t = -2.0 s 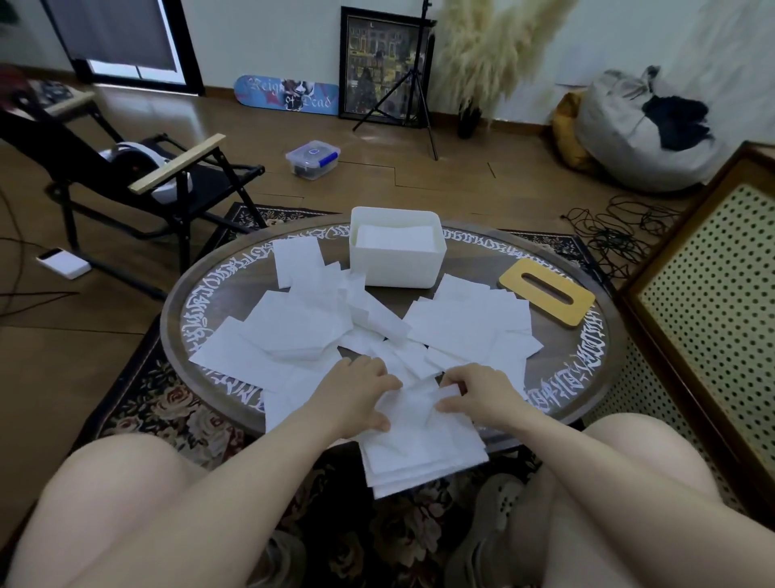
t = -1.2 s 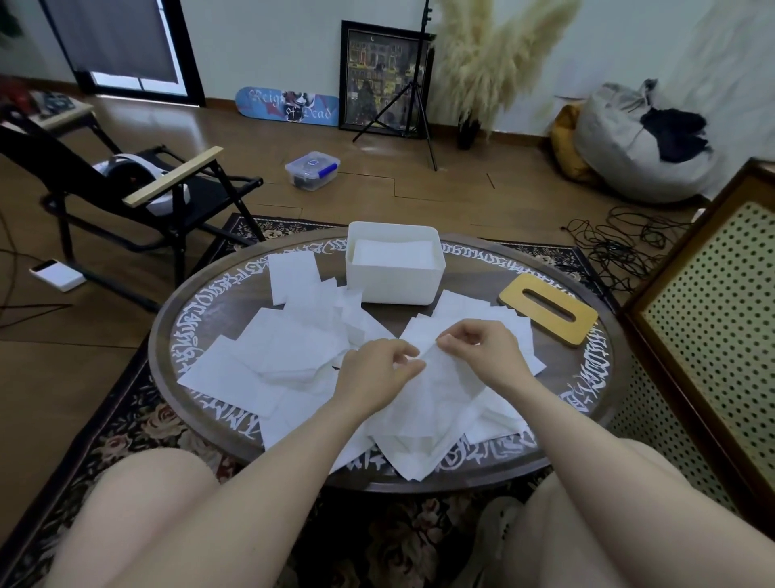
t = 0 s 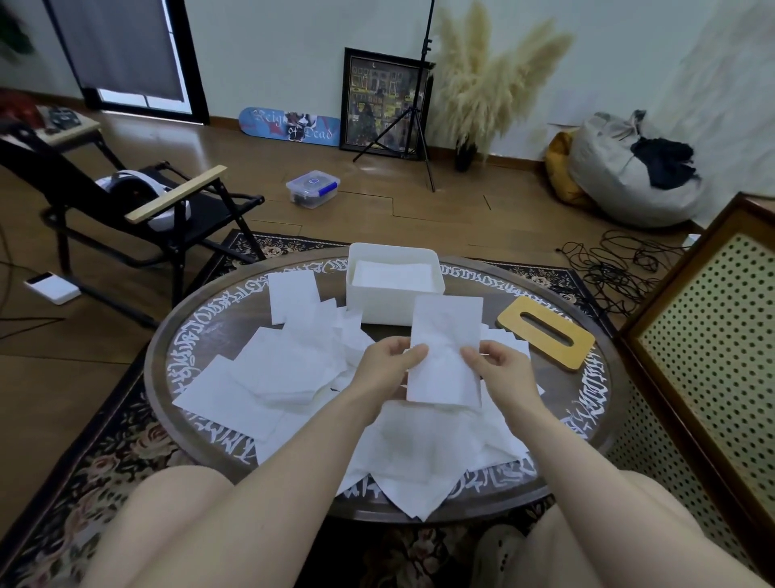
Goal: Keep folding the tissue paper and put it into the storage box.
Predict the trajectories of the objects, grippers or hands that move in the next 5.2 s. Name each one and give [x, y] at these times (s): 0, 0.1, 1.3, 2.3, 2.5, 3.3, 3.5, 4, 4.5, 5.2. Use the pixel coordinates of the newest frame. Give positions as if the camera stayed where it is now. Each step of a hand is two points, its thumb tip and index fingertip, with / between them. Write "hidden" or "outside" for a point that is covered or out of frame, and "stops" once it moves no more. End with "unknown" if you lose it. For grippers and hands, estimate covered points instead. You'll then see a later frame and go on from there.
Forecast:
white tissue sheet: [444, 350] [438, 358] [338, 370] [365, 378] [366, 384] hidden hidden hidden hidden hidden
white tissue sheet: [424, 441] [424, 441] [412, 410] [436, 365] [415, 369] [398, 378] [396, 384] [397, 384] [356, 371] [345, 377]
left hand: [425, 346]/[424, 347] [421, 350]/[422, 344] [317, 363]/[327, 355] [340, 367]/[355, 368] [356, 370]/[373, 375] [380, 373]/[385, 354] [378, 371]/[385, 351] [383, 381]/[387, 362] [334, 374]/[346, 361] [324, 379]/[336, 366]
right hand: [465, 349]/[459, 357] [457, 355]/[452, 361] [449, 394]/[446, 395] [459, 363]/[456, 365] [441, 366]/[439, 369] [423, 375]/[423, 376] [414, 369]/[424, 364] [413, 387]/[417, 391] [425, 440]/[433, 418] [428, 436]/[436, 398]

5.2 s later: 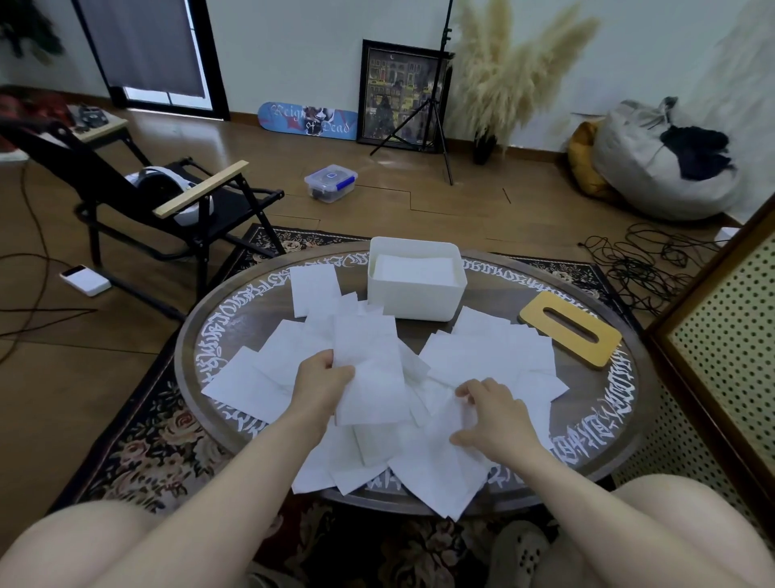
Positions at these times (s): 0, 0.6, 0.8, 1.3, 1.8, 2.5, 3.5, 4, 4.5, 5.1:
white tissue sheet: [369, 370] [374, 370] [374, 370] [379, 370] [380, 371] [392, 371] [396, 373] [394, 369] hidden hidden
white tissue sheet: [441, 456] [443, 457] [451, 431] [465, 419] [465, 419] [487, 362] [463, 385] [458, 349] [435, 362] [424, 380]
left hand: [348, 372]/[360, 359] [352, 374]/[365, 361] [353, 372]/[366, 360] [357, 373]/[369, 361] [357, 373]/[370, 362] [368, 377]/[380, 363] [377, 384]/[391, 363] [375, 372]/[396, 359] [399, 362]/[418, 355] [407, 380]/[415, 358]
right hand: [450, 431]/[458, 393] [458, 399]/[467, 401] [474, 380]/[481, 385] [510, 402]/[486, 376] [482, 394]/[473, 387] [521, 357]/[519, 363] [477, 396]/[478, 392] [481, 351]/[479, 354] [461, 362]/[457, 365] [464, 353]/[470, 351]

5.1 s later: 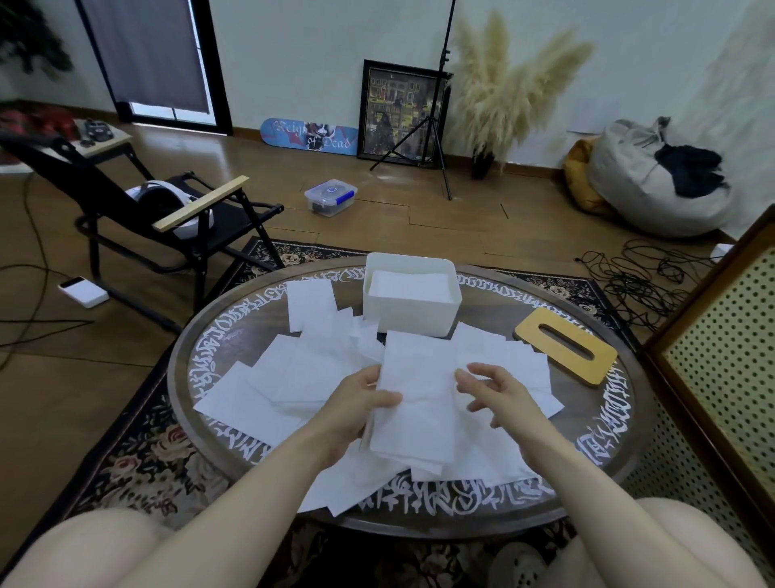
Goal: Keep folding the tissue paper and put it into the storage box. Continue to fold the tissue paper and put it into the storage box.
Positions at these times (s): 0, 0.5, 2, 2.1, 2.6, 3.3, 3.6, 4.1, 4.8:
white tissue sheet: [417, 398] [426, 411] [421, 345] [420, 328] [415, 271] [412, 284] stops
left hand: [400, 398]/[408, 375] [393, 419]/[396, 412] [368, 355]/[373, 358] [371, 342]/[374, 345] [371, 273]/[374, 265] [370, 282]/[371, 273] [389, 279]/[377, 283] [384, 321]/[384, 311] [346, 405]/[343, 386]
right hand: [457, 372]/[463, 369] [460, 388]/[461, 392] [456, 366]/[455, 371] [457, 342]/[462, 351] [456, 286]/[453, 279] [442, 286]/[452, 278] [443, 285]/[446, 281] [447, 349]/[443, 328] [414, 385]/[421, 372]

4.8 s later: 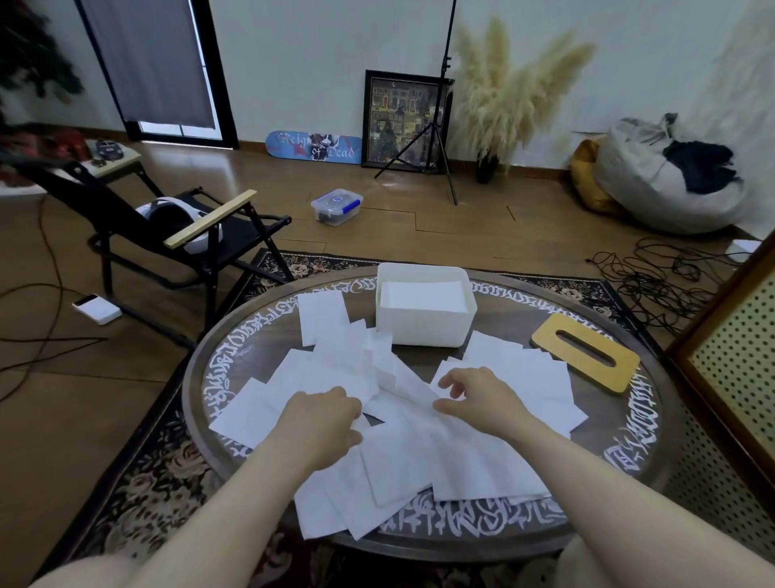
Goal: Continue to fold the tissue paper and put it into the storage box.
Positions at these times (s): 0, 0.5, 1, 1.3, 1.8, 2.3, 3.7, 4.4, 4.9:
white tissue sheet: [412, 386] [422, 378] [452, 418] [466, 419] [436, 394] [472, 401] [411, 394] [418, 395] [419, 388]
white tissue sheet: hidden hidden hidden hidden hidden hidden [490, 459] [480, 444] [479, 361]
left hand: [364, 422]/[359, 402] [371, 418]/[363, 403] [455, 396]/[442, 331] [466, 421]/[456, 424] [438, 384]/[439, 378] [450, 388]/[415, 373] [395, 394]/[404, 384] [401, 393]/[410, 384] [406, 387]/[422, 378]
right hand: [431, 399]/[438, 384] [450, 374]/[453, 377] [486, 378]/[483, 385] [493, 374]/[490, 378] [463, 398]/[461, 419] [486, 392]/[481, 392] [502, 437]/[499, 397] [495, 407]/[499, 415] [502, 370]/[498, 366]

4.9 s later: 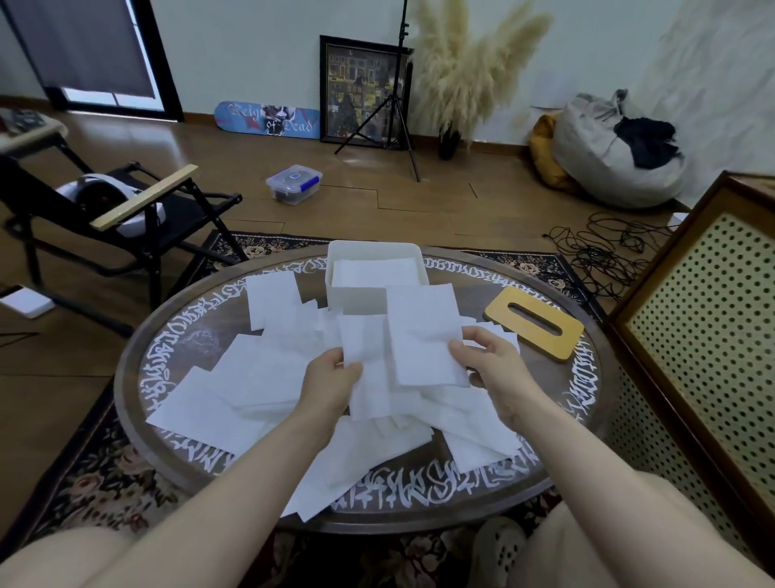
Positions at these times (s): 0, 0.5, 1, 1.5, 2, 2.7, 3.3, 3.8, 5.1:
white tissue sheet: [426, 336] [395, 361] [396, 362] [400, 359] [376, 351] [353, 356] [340, 355] [360, 362] hidden
white tissue sheet: hidden hidden hidden hidden [433, 371] [433, 371] [417, 365] [437, 333] [384, 355]
left hand: [355, 366]/[369, 356] [377, 355]/[386, 345] [374, 362]/[389, 345] [385, 363]/[384, 338] [360, 363]/[363, 339] [334, 367]/[340, 344] [321, 366]/[326, 345] [339, 368]/[346, 349] [357, 350]/[372, 343]
right hand: [448, 343]/[445, 340] [421, 352]/[420, 356] [422, 351]/[422, 357] [423, 352]/[431, 338] [447, 360]/[446, 354] [443, 399]/[438, 364] [436, 360]/[433, 367] [454, 331]/[450, 327] [415, 351]/[417, 355]

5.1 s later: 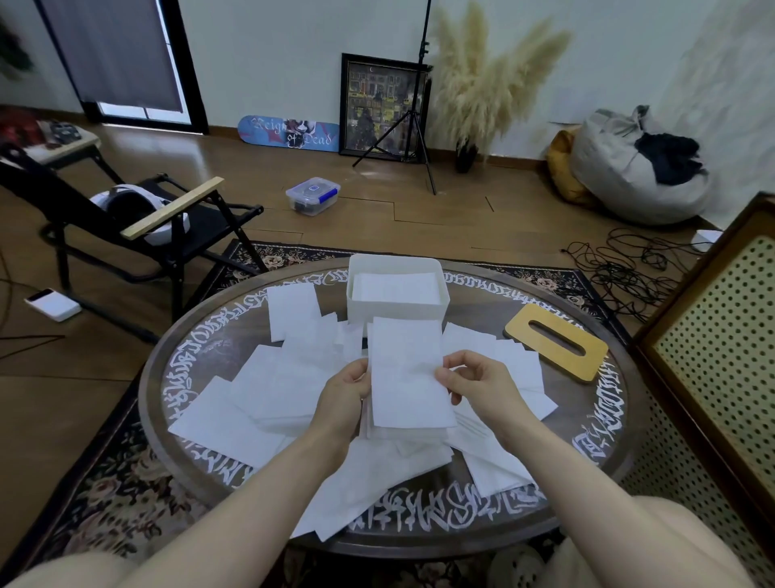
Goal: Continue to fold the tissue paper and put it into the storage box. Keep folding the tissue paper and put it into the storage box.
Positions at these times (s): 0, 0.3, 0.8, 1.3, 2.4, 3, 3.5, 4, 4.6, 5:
white tissue sheet: [408, 373] [407, 376] [410, 396] [417, 398] [399, 406] [403, 361] [399, 278] [401, 277] [400, 285] [398, 286]
left hand: [380, 367]/[394, 360] [379, 349]/[394, 356] [396, 387]/[403, 373] [389, 398]/[387, 400] [354, 400]/[345, 414] [363, 357]/[358, 348] [358, 280]/[358, 266] [354, 269]/[359, 262] [358, 277]/[362, 279] [367, 294]/[364, 285]
right hand: [437, 370]/[440, 374] [436, 372]/[438, 376] [454, 343]/[447, 368] [445, 376]/[444, 378] [437, 411]/[435, 414] [440, 369]/[438, 366] [437, 289]/[431, 279] [441, 280]/[441, 265] [438, 287]/[436, 275] [434, 300]/[428, 286]

